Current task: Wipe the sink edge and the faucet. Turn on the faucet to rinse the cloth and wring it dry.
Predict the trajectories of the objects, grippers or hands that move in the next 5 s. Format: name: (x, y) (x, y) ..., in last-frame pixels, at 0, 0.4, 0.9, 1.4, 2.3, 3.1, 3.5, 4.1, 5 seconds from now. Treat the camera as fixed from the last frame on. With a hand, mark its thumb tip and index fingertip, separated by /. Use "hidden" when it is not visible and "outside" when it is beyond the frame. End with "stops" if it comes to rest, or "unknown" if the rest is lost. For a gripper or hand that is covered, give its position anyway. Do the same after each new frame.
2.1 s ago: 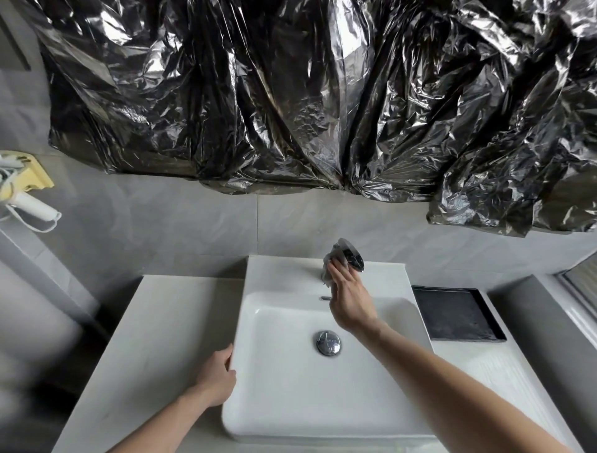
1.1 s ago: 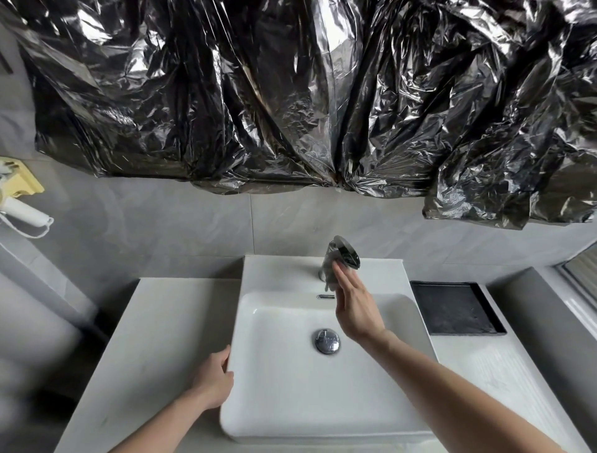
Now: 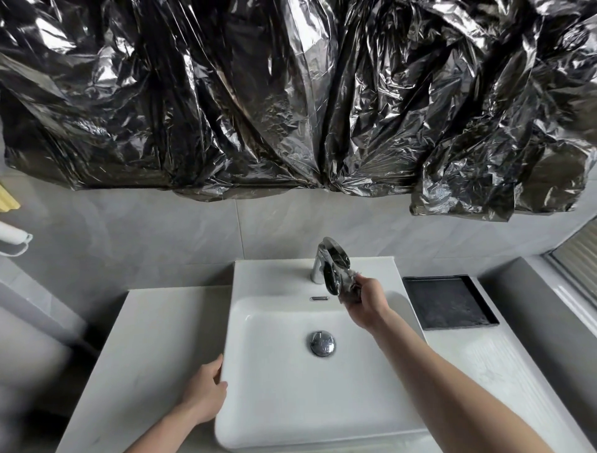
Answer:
small grey cloth: (349, 285) (337, 311) (337, 284) (384, 373) (398, 359) (403, 366) (382, 342) (352, 318) (335, 321)
left hand: (221, 383)/(226, 352) (220, 384)/(226, 352) (217, 393)/(231, 366) (341, 288)/(340, 282) (352, 273)/(353, 273) (363, 370)/(352, 338) (355, 319)/(350, 328) (335, 300)/(333, 310) (329, 328)/(318, 307)
right hand: (352, 280)/(342, 271) (345, 307)/(326, 300) (338, 291)/(331, 292) (385, 359)/(380, 375) (392, 329)/(392, 345) (384, 305)/(375, 313) (399, 300)/(390, 305) (368, 307)/(366, 303) (344, 312)/(341, 320)

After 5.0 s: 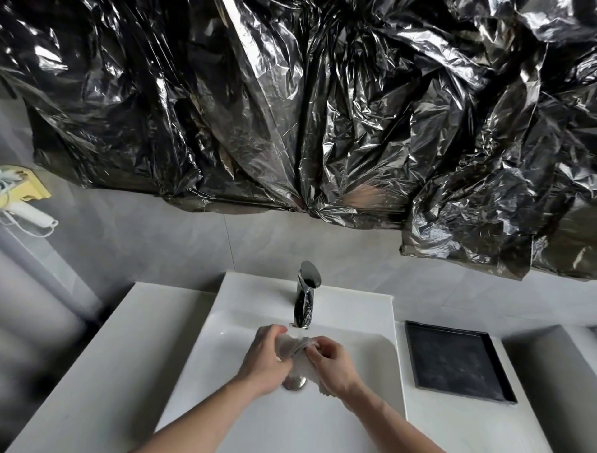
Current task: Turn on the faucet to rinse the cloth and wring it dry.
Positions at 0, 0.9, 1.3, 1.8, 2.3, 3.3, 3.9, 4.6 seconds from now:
small grey cloth: (298, 355) (303, 344) (296, 344) (300, 341) (297, 348) (295, 348) (308, 348) (296, 350)
left hand: (291, 360)/(287, 336) (284, 344)/(284, 327) (289, 332)/(285, 339) (275, 342)/(286, 341) (281, 344)/(296, 340) (281, 348)/(285, 348) (296, 345)/(296, 336) (291, 333)/(304, 338)
right hand: (309, 347)/(304, 354) (309, 356)/(299, 354) (299, 345)/(299, 343) (294, 357)/(289, 350) (303, 367)/(301, 362) (295, 354)/(303, 361) (315, 332)/(318, 351) (301, 335)/(292, 344)

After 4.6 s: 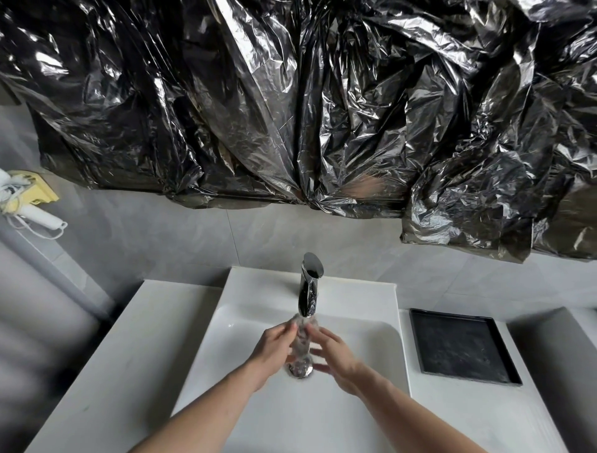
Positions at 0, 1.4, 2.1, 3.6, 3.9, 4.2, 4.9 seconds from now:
small grey cloth: (301, 339) (297, 333) (306, 333) (298, 340) (305, 336) (300, 335) (307, 328)
left hand: (296, 323)/(309, 327) (292, 313)/(299, 324) (302, 324)/(293, 341) (282, 339)/(278, 345) (283, 343)/(300, 318) (287, 330)/(286, 335) (291, 296)/(312, 261)
right hand: (305, 324)/(297, 334) (294, 338)/(290, 338) (306, 342)/(302, 337) (287, 359)/(299, 339) (299, 354)/(305, 352) (301, 350)/(304, 354) (287, 335)/(289, 338)

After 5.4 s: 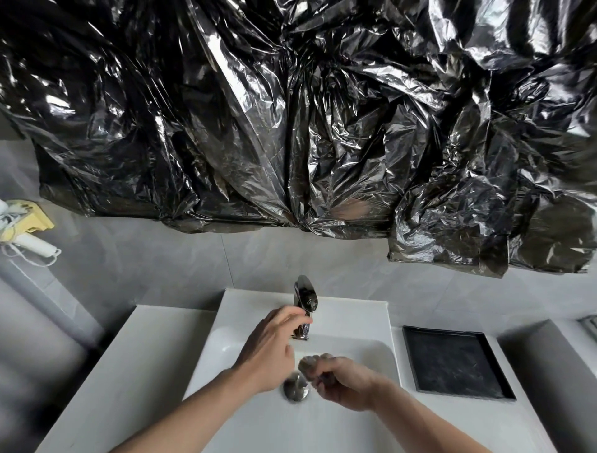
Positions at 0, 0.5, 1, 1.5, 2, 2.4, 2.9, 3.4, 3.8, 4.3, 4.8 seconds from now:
small grey cloth: (312, 365) (319, 359) (311, 351) (304, 344) (307, 343) (309, 341) (311, 340) (311, 356) (312, 376) (312, 400) outside
left hand: (279, 343)/(312, 315) (287, 389)/(323, 338) (280, 313)/(291, 306) (296, 364)/(290, 356) (295, 349)/(302, 333) (288, 329)/(294, 326) (308, 352)/(305, 351) (294, 345)/(307, 336) (301, 378)/(306, 369) (314, 417)/(308, 396) outside
right hand: (308, 379)/(311, 366) (305, 390)/(312, 373) (301, 331)/(298, 327) (315, 347)/(305, 340) (295, 386)/(310, 358) (317, 341)/(311, 340) (325, 339)/(318, 340) (315, 392)/(319, 385) (331, 366)/(322, 364) (322, 409)/(324, 387) outside

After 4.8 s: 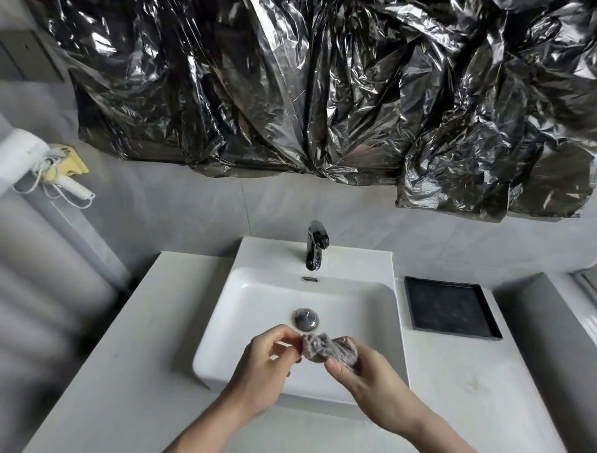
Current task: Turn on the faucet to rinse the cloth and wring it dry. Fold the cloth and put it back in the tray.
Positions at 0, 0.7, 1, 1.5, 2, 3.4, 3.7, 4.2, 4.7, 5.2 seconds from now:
small grey cloth: (329, 349) (325, 367) (360, 396) outside outside outside outside outside outside outside
left hand: (299, 345)/(309, 346) (280, 365)/(280, 368) (273, 406)/(301, 386) (309, 444)/(296, 432) outside outside outside (425, 442)/(437, 443) outside outside
right hand: (325, 358)/(332, 362) (354, 369)/(363, 372) (337, 394)/(358, 393) outside outside outside outside outside outside outside

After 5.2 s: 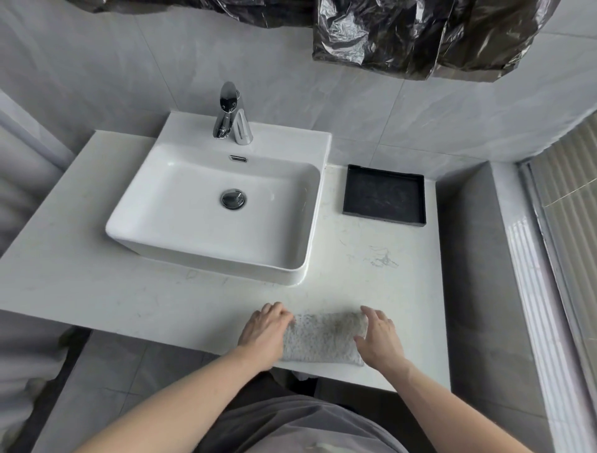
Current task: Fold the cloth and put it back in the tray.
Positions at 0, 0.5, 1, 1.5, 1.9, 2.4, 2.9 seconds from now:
small grey cloth: (323, 337) (313, 335) (281, 332) (289, 328) (357, 241) (384, 199) (383, 187)
left hand: (272, 334)/(293, 320) (277, 355)/(294, 341) (255, 353)/(264, 340) (270, 341)/(271, 321) (347, 252)/(340, 231) (371, 191)/(368, 189) (358, 202)/(373, 189)
right hand: (358, 337)/(364, 309) (350, 337)/(350, 337) (283, 339)/(286, 324) (306, 318)/(310, 322) (372, 233)/(369, 238) (394, 189)/(391, 191) (394, 212)/(390, 196)

